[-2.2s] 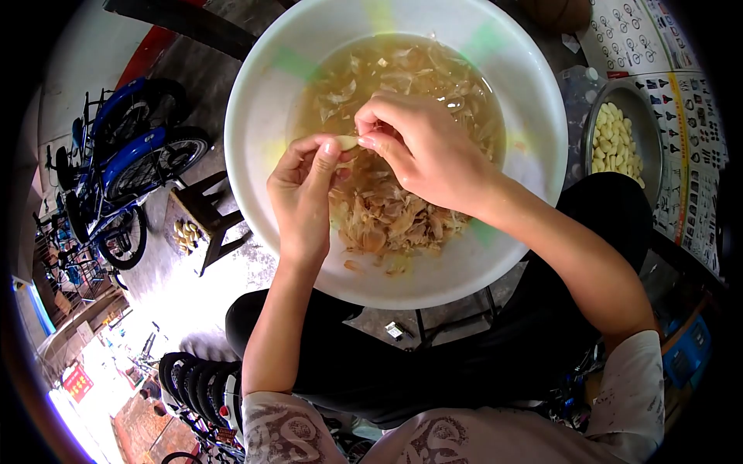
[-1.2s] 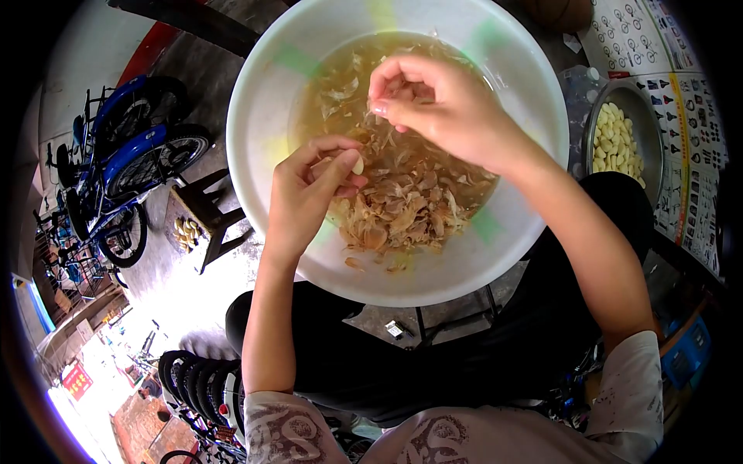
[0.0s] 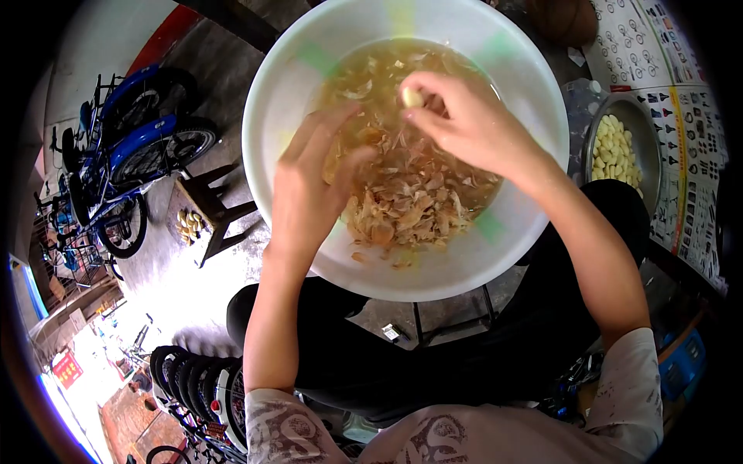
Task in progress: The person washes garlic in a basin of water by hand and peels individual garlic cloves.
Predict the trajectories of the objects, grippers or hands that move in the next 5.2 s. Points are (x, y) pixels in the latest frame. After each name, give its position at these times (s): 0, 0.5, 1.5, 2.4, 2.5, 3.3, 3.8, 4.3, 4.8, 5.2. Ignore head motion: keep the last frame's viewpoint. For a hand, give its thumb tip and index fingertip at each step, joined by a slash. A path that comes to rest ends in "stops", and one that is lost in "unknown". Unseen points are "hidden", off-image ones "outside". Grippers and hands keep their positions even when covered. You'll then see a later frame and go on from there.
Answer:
pale garlic clove: (411, 97) (450, 34) (464, 15) (447, 27) (444, 41) (432, 84) (413, 98) hidden hidden hidden
pile of wet garlic skins: (406, 209) (424, 205) (425, 193) (422, 197) (429, 199) (433, 189) (428, 192) (412, 185) stops
left hand: (368, 157)/(359, 108) (402, 228)/(432, 141) (412, 155)/(449, 91) (428, 232)/(460, 196) (416, 236)/(431, 177) (410, 197)/(424, 147) (365, 189)/(389, 158) (349, 160)/(366, 119) (327, 149)/(334, 108) (348, 152)/(325, 131)
right hand: (406, 111)/(405, 103) (438, 51)/(442, 53) (450, 30)/(451, 31) (441, 40)/(438, 40) (434, 49)/(435, 56) (441, 85)/(441, 84) (422, 103)/(425, 100) (430, 107)/(416, 95) (400, 78)/(411, 72) (389, 83)/(404, 92)

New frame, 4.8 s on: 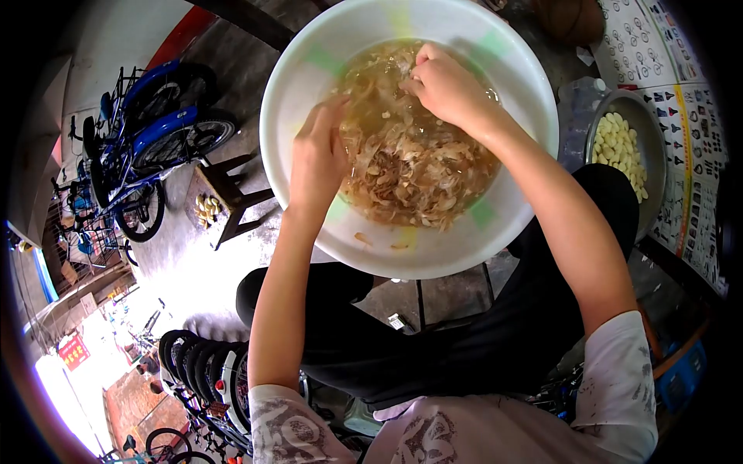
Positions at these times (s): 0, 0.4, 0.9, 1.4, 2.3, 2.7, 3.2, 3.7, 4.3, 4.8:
left hand: (337, 137)/(343, 101) (355, 141)/(335, 122) (368, 135)/(379, 113) (337, 112)/(326, 68) (326, 130)/(325, 99) (308, 121)/(300, 88) (278, 111)/(274, 76) (261, 110)/(248, 86) (274, 110)/(268, 86) (279, 107)/(271, 83)
right hand: (403, 75)/(414, 69) (393, 80)/(407, 87) (429, 105)/(425, 104) (410, 76)/(387, 65) (437, 44)/(417, 46) (588, 58)/(577, 56) (571, 68)/(563, 56) (475, 57)/(463, 50) (476, 57)/(464, 52) (474, 61)/(463, 57)

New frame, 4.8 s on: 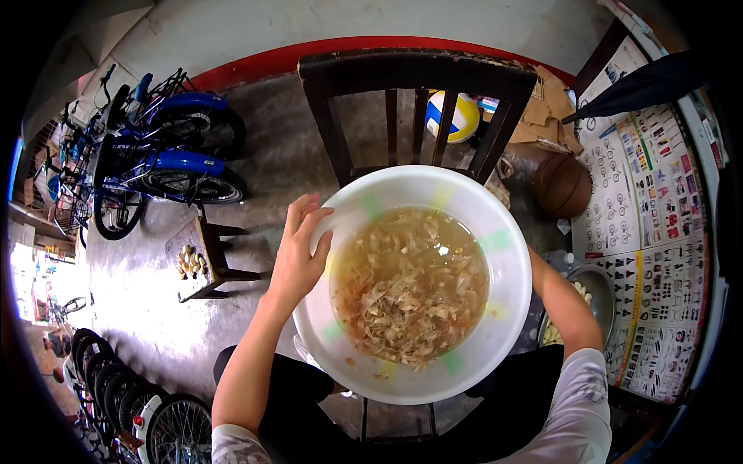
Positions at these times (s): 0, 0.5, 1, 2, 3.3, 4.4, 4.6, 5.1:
plump garlic clove: hidden hidden hidden (425, 303) (379, 266) (412, 295) (407, 286) (397, 279)
left hand: (328, 236)/(330, 212) (334, 235)/(336, 214) (336, 236)/(338, 217) (426, 317)/(433, 296) (370, 267)/(382, 263) (413, 309)/(415, 293) (407, 296)/(409, 282) (396, 283)/(400, 271)
right hand: (482, 245)/(473, 237) (480, 248)/(473, 241) (481, 236)/(475, 230) (436, 282)/(425, 290) (426, 305)/(431, 301) (427, 299)/(429, 295) (425, 306)/(428, 301) (426, 300)/(434, 297)

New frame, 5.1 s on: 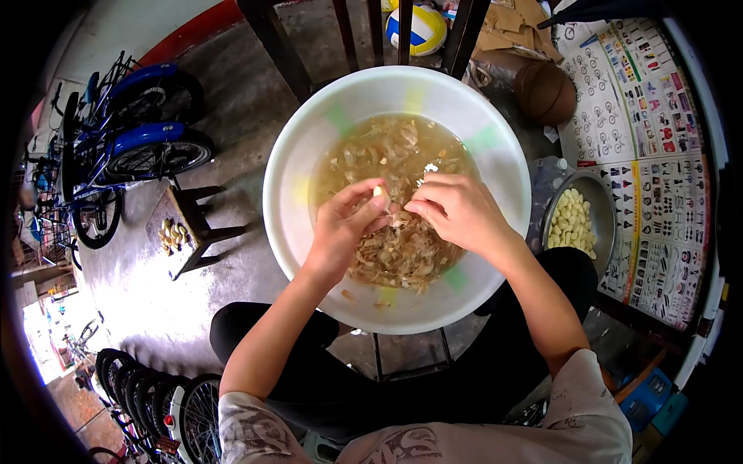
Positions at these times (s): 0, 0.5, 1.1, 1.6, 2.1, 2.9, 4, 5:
plump garlic clove: (378, 191) (403, 212) (381, 197) (407, 225) (385, 203) (393, 216) (393, 215) (383, 197)
left hand: (378, 195)/(381, 183) (402, 221)/(401, 207) (375, 197)/(378, 183) (404, 230)/(407, 221) (380, 204)/(382, 186) (393, 224)/(395, 203) (388, 223)/(388, 186) (370, 200)/(374, 177)
right hand: (416, 211)/(424, 206) (415, 213)/(416, 205) (422, 213)/(415, 200) (417, 227)/(423, 221) (419, 215)/(408, 194) (407, 207)/(408, 203) (411, 212)/(412, 209) (421, 206)/(425, 201)

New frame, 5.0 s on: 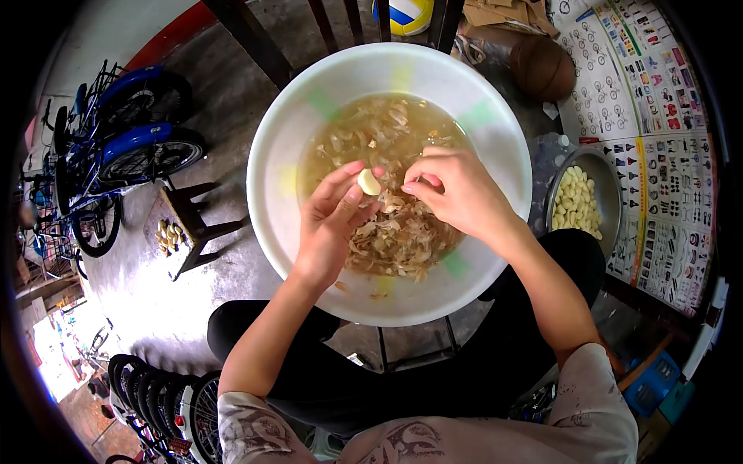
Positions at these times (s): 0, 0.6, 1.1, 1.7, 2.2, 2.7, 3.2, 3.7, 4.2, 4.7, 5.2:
plump garlic clove: (369, 182) hidden hidden hidden hidden hidden hidden (334, 201) (350, 211) (348, 218) (344, 224)
slender garlic clove: hidden hidden (387, 191) (386, 196) (370, 192) (374, 204) (379, 208) (361, 184) (383, 192) (382, 202) (376, 211)
left hand: (355, 187)/(359, 161) (358, 188)/(372, 192) (382, 202)/(374, 189) (385, 204)/(382, 193) (374, 198)/(369, 185) (388, 209)/(378, 191) (393, 221)/(379, 199) (355, 187)/(363, 182) (377, 200)/(384, 192) (383, 213)/(386, 197) (378, 223)/(379, 203)
right hand: (411, 189)/(415, 184) (404, 207)/(395, 191) (397, 200)/(391, 188) (400, 193)/(397, 187) (390, 196)/(386, 182) (390, 195)/(386, 186) (395, 200)/(390, 198) (392, 204)/(393, 200) (392, 197)/(387, 186) (395, 198)/(399, 191) (389, 209)/(394, 203)

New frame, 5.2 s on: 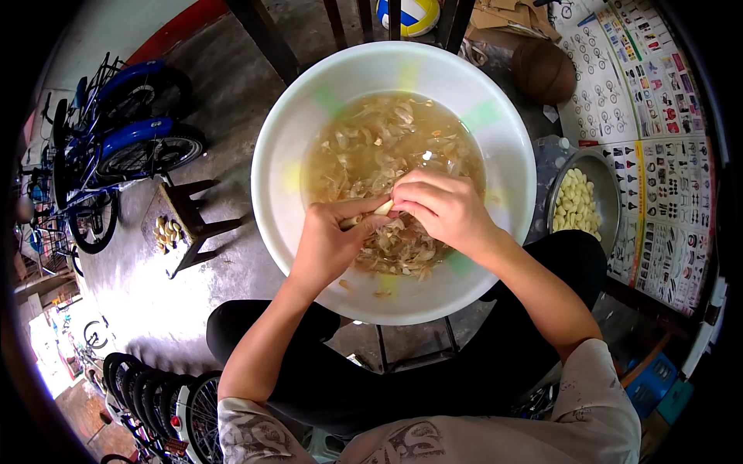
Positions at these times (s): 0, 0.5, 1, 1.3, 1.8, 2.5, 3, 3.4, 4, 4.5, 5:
plump garlic clove: (352, 220) (353, 216) (357, 214) (363, 214) (347, 201) (355, 206) (355, 206) (355, 206) (355, 206) (401, 193) hidden
slender garlic clove: (384, 208) (387, 194) (385, 192) (388, 195) (371, 187) (379, 192) (387, 199) (390, 207) (368, 194) (406, 178) hidden
left hand: (386, 220)/(386, 199) (387, 206)/(390, 196) (376, 198)/(385, 189) (394, 203)/(393, 186) (361, 187)/(373, 174) (370, 194)/(383, 181) (379, 194)/(387, 181) (383, 201)/(395, 190) (362, 183)/(374, 181) (369, 186)/(385, 145) (154, 251)/(147, 227)
right hand: (398, 206)/(403, 200) (403, 198)/(408, 195) (401, 208)/(403, 203) (402, 212)/(405, 204) (407, 211)/(400, 205) (393, 202)/(396, 192) (414, 188)/(410, 183) (412, 181)/(402, 159) (419, 172)/(408, 147) (422, 152)/(388, 166) (649, 188)/(644, 181)

